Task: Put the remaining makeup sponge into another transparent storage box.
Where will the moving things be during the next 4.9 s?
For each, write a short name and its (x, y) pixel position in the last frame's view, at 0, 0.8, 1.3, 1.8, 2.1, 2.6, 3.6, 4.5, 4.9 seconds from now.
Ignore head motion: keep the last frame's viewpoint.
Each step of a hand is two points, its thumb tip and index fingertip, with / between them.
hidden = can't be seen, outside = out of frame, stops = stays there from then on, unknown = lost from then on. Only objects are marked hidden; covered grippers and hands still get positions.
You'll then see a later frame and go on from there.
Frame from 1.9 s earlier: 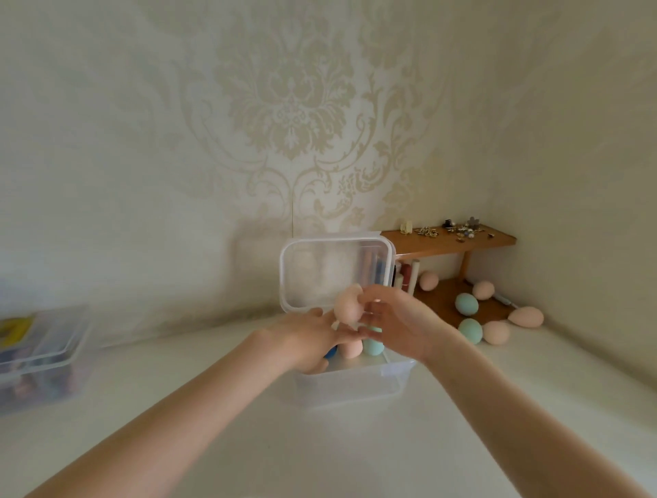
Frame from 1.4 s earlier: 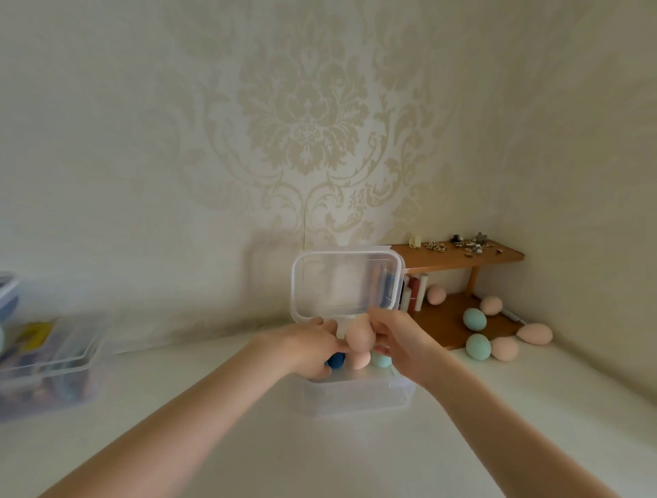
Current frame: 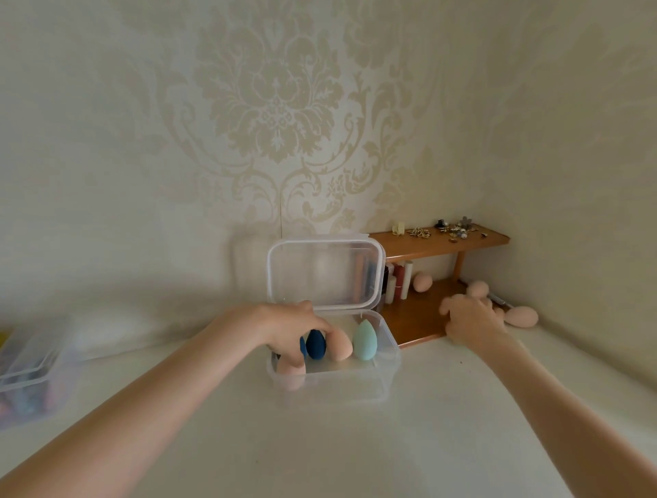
pink makeup sponge: (422, 281) (422, 281) (421, 281) (420, 281) (412, 286) (338, 349) (341, 343) (335, 353) (339, 350)
mint green makeup sponge: (460, 302) (460, 302) (460, 302) (460, 302) (460, 302) (460, 302) (433, 298) (364, 342) (369, 360)
peach makeup sponge: (483, 332) (483, 332) (483, 332) (483, 332) (483, 332) (483, 332) (483, 332) (483, 332) (433, 314)
left hand: (301, 357)/(341, 346) (306, 362)/(331, 325) (310, 355)/(320, 338) (313, 358)/(318, 340) (312, 356)/(320, 340) (312, 355)/(316, 343) (344, 355)/(335, 344) (338, 340)/(334, 330) (348, 349)/(353, 353)
right hand: (457, 316)/(443, 309) (323, 366)/(315, 364) (391, 286)/(386, 292) (429, 293)/(419, 281) (409, 281)/(407, 267) (340, 336)/(332, 321) (431, 304)/(430, 286) (357, 347)/(354, 346) (437, 285)/(423, 290)

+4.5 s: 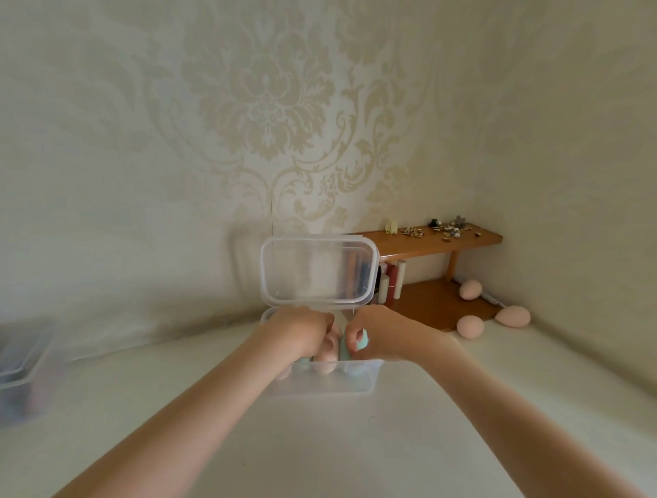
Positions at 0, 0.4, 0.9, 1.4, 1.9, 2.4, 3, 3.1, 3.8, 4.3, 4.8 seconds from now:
mint green makeup sponge: (354, 343) (363, 361) stops
peach makeup sponge: (470, 327) (426, 313) (370, 296) (318, 335) (296, 340) (295, 378) (290, 382) stops
pink teardrop makeup sponge: (513, 316) (513, 316) (513, 316) (513, 316) (513, 316) (513, 316) (513, 316) (513, 316) (426, 320) (336, 325) (319, 373)
left hand: (328, 340)/(325, 330) (338, 350)/(343, 354) (334, 337)/(340, 335) (302, 341)/(306, 337) (286, 353)/(287, 341) (286, 338)/(288, 343) (304, 321)/(321, 317) (314, 316)/(330, 315) (388, 314)/(397, 320) (313, 338)/(317, 344) (303, 356)/(318, 358)
right hand: (348, 348)/(345, 346) (429, 285)/(415, 290) (362, 297)/(357, 283) (319, 333)/(307, 330) (303, 345)/(291, 343) (279, 356)/(297, 371) (317, 349)/(317, 353) (338, 331)/(330, 341) (508, 321)/(497, 304) (337, 311)/(326, 318) (310, 359)/(334, 362)

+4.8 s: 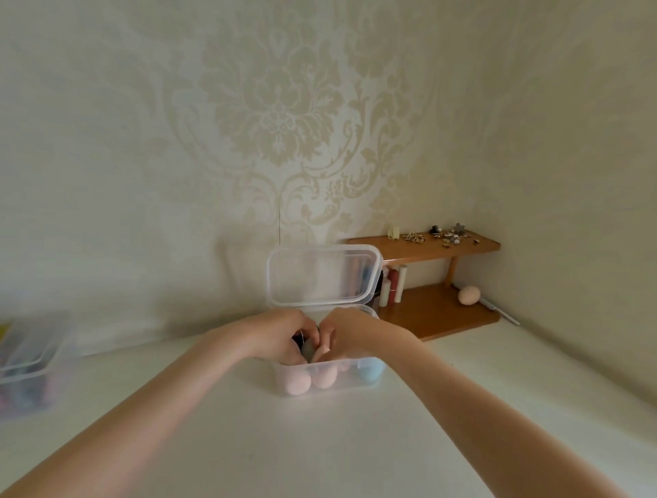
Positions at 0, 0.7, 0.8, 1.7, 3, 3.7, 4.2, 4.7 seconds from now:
clear plastic storage box with lid: (327, 359) (327, 359) (327, 359) (327, 359) (327, 359) (326, 353) (318, 343) (140, 287)
peach makeup sponge: (469, 295) hidden hidden (352, 315) (343, 371) stops
left hand: (308, 354)/(322, 357) (355, 318)/(366, 326) (356, 317)/(367, 327) (341, 345)/(342, 346) (321, 294)/(335, 297) (319, 378)/(304, 359) (300, 353)/(291, 336) (70, 310)/(26, 307)
right hand: (315, 357)/(337, 361) (444, 293)/(437, 290) (453, 299)/(450, 283) (343, 294)/(349, 335) (338, 322)/(347, 319) (347, 378)/(348, 354) (343, 357)/(345, 336) (184, 285)/(202, 257)

